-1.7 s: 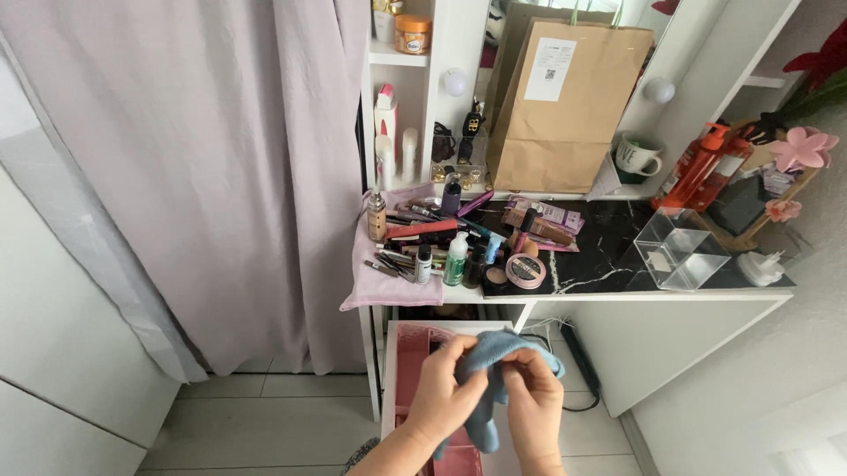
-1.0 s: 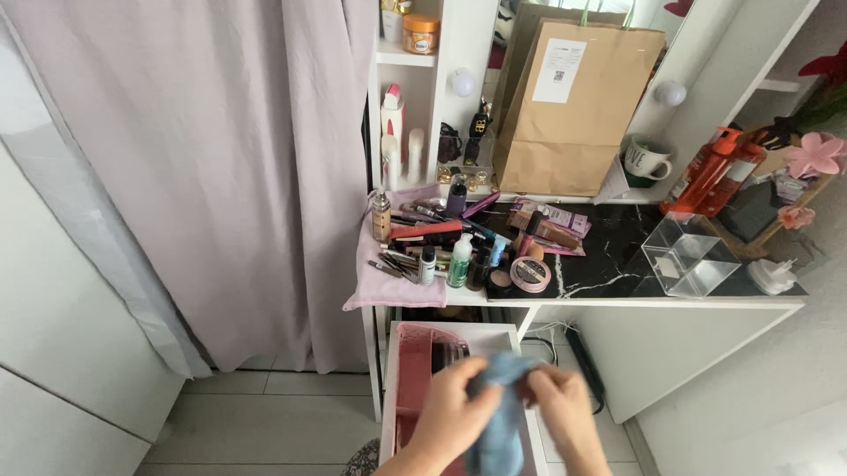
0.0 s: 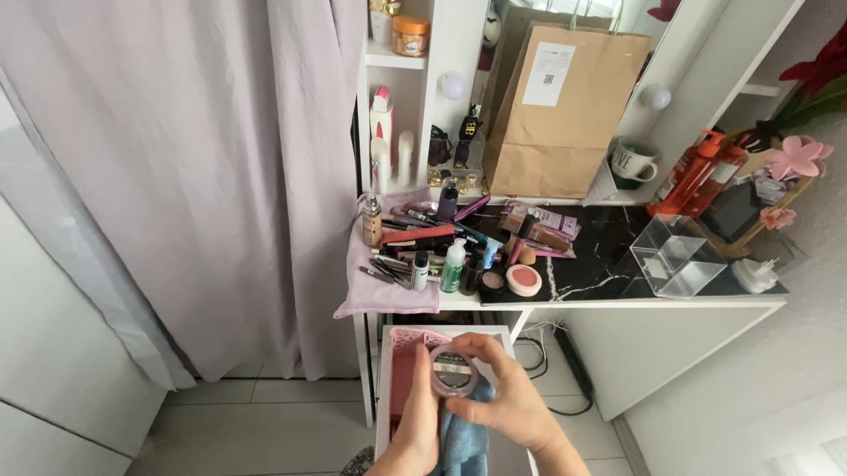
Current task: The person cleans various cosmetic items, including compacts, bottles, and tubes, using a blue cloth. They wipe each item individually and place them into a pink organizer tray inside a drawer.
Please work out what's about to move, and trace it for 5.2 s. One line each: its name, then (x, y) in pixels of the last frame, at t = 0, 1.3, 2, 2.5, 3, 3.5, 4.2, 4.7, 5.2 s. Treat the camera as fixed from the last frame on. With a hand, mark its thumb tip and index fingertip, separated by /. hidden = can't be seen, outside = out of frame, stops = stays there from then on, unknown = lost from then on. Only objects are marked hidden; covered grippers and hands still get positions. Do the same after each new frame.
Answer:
blue cloth: (466, 434) (456, 386) (472, 388) (456, 369) (461, 366) (453, 370) (498, 381) (509, 374) (507, 376)
round pink compact with dark label: (453, 372) (441, 372) (450, 363) (441, 368) (438, 365) (436, 366) (424, 351) (442, 355) hidden
left hand: (418, 351)/(462, 358) (421, 346)/(459, 348) (427, 340)/(449, 346) (424, 334)/(454, 329) (419, 338)/(444, 335) (413, 337)/(448, 333) (421, 345)/(428, 331) (443, 369)/(443, 357) (449, 383)/(454, 380)
right hand: (453, 406)/(457, 341) (447, 363)/(444, 335) (468, 348)/(471, 323) (442, 364)/(442, 332) (451, 362)/(447, 333) (449, 376)/(441, 344) (513, 336)/(522, 320) (539, 331)/(548, 318) (533, 333)/(541, 316)

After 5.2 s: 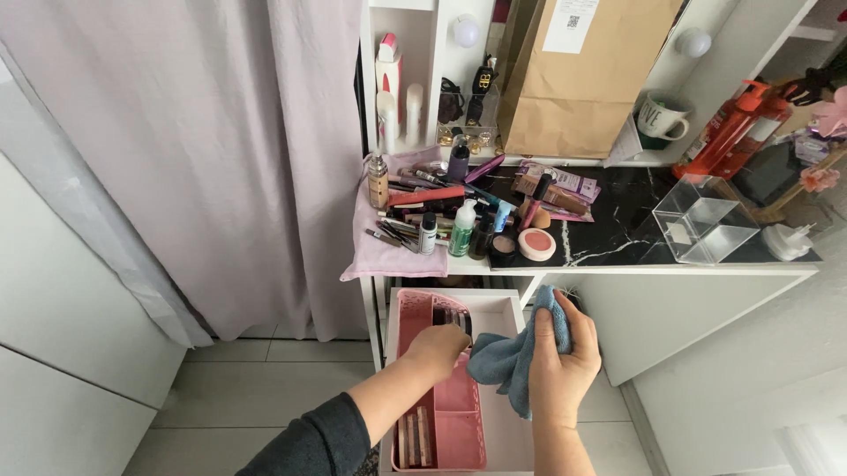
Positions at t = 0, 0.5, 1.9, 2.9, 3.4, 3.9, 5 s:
blue cloth: (513, 356) (515, 357) (514, 358) (531, 364) (541, 357) (485, 346) (482, 395)
round white blush compact: (536, 243) (536, 243) (536, 243) (551, 260) (558, 268) hidden (483, 339)
left hand: (454, 356)/(459, 354) (450, 352)/(459, 352) (453, 362)/(459, 336) (550, 249)/(543, 225) (560, 294)/(540, 231) (475, 349)/(478, 303) (490, 367)/(486, 312)
right hand: (543, 311)/(553, 294) (543, 312)/(554, 296) (544, 314)/(555, 298) (561, 317)/(576, 305) (585, 324)/(606, 314) (466, 343)/(469, 314) (482, 336)/(492, 319)

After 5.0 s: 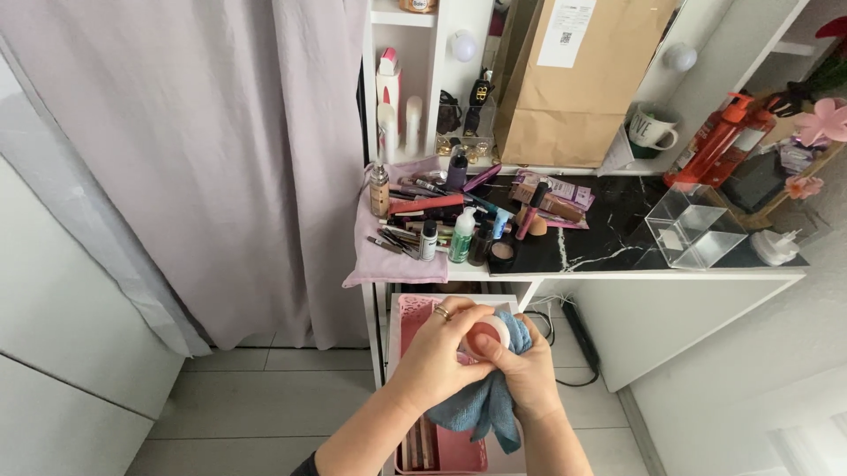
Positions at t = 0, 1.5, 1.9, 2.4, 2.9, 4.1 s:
blue cloth: (484, 394) (524, 364) (524, 364) (524, 365) (525, 364) (476, 347)
round white blush compact: (486, 337) (461, 366) stops
small round black compact: (502, 254) (502, 254) (502, 254) (502, 254) hidden (470, 310)
left hand: (492, 365)/(488, 311) (458, 373)/(459, 348) (451, 380)/(460, 343) (494, 310)/(492, 291) (505, 285)/(518, 257) (453, 302)/(468, 295)
right hand: (484, 336)/(493, 321) (546, 318)/(556, 321) (548, 318)/(557, 322) (550, 319)/(560, 323) (550, 319)/(559, 322) (459, 341)/(466, 318)

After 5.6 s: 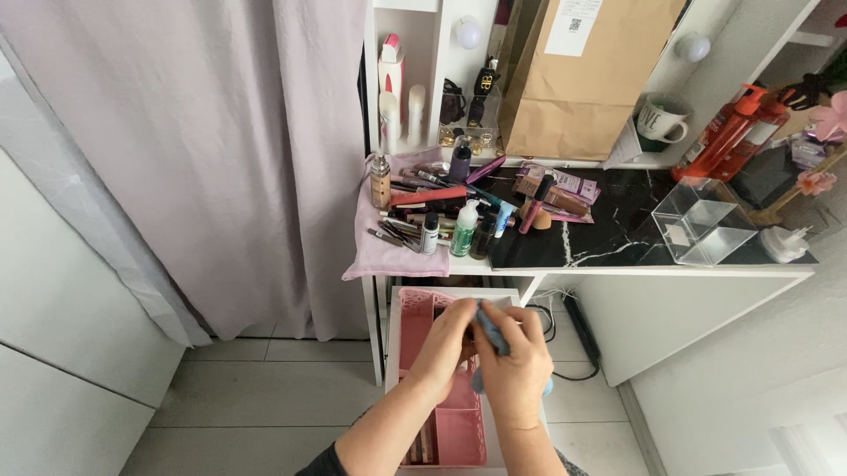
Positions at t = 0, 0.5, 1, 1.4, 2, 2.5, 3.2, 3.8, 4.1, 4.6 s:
blue cloth: (492, 338) (517, 351) (513, 353) (513, 355) (516, 354) (513, 357) (483, 351) (477, 380) (471, 374) (520, 355)
small round black compact: (470, 333) (461, 349) (457, 370) (454, 373) stops
small white bottle with black cap: (430, 234) (430, 234) (430, 234) (430, 234) (430, 234) (430, 234) (453, 277) (477, 320) (464, 300) (457, 324)
left hand: (464, 303)/(480, 309) (460, 356)/(466, 340) (442, 376)/(454, 358) (444, 381)/(454, 348) (465, 337)/(454, 320) (439, 243)/(422, 235) (463, 340)/(471, 322) (480, 341)/(492, 324) (469, 321)/(476, 299) (464, 335)/(464, 319)
right hand: (478, 326)/(487, 303) (535, 313)/(549, 300) (530, 315)/(545, 302) (530, 316)/(545, 303) (534, 315)/(548, 303) (533, 315)/(549, 301) (474, 330)/(485, 309) (497, 320)/(486, 306) (483, 326)/(483, 310) (558, 315)/(567, 305)

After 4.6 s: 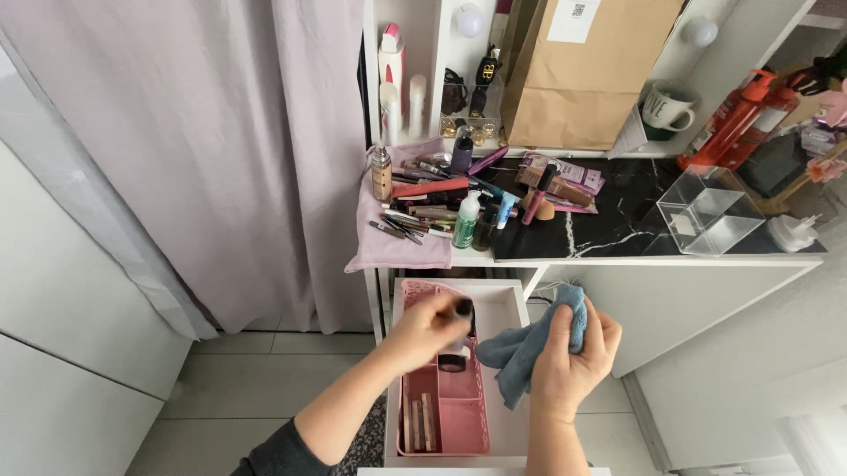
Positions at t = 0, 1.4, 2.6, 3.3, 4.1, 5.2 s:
blue cloth: (524, 346) (524, 351) (482, 339) (488, 350) (474, 357) (472, 341)
small white bottle with black cap: (461, 315) (447, 375) hidden hidden hidden hidden
green bottle with white pump: (466, 221) (466, 221) (477, 311) (473, 314) (468, 317) (465, 310)
left hand: (467, 327)/(467, 310) (472, 337)/(454, 317) (460, 289)/(494, 301) (473, 303)/(502, 314) (450, 297)/(482, 299) (457, 309)/(478, 296)
right hand: (563, 306)/(572, 296) (557, 310)/(564, 299) (474, 320)/(490, 304) (488, 321)/(502, 305) (467, 335)/(477, 318) (466, 340)/(482, 310)

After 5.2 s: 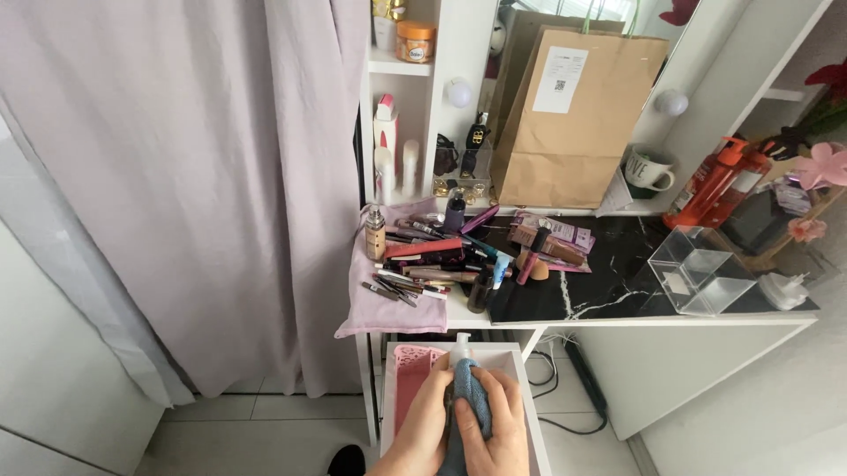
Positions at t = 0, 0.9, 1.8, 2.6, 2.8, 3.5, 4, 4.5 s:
blue cloth: (467, 403) (463, 413) (464, 422) (474, 414) (460, 425) (503, 410) (485, 400) (500, 411)
green bottle with white pump: (459, 370) (453, 384) (454, 398) (466, 396) (455, 392) (474, 425) (456, 404) (471, 380)
left hand: (451, 369)/(472, 355) (447, 382)/(469, 369) (441, 392)/(466, 380) (454, 382)/(475, 368) (444, 374)/(464, 360) (475, 384)/(488, 378) (470, 412)/(467, 388) (484, 389)/(481, 374)
right hand: (461, 403)/(476, 370) (460, 412)/(473, 383) (461, 423)/(470, 394) (468, 421)/(482, 391) (456, 436)/(460, 404) (501, 380)/(505, 350) (474, 402)/(466, 369) (537, 358)/(520, 344)

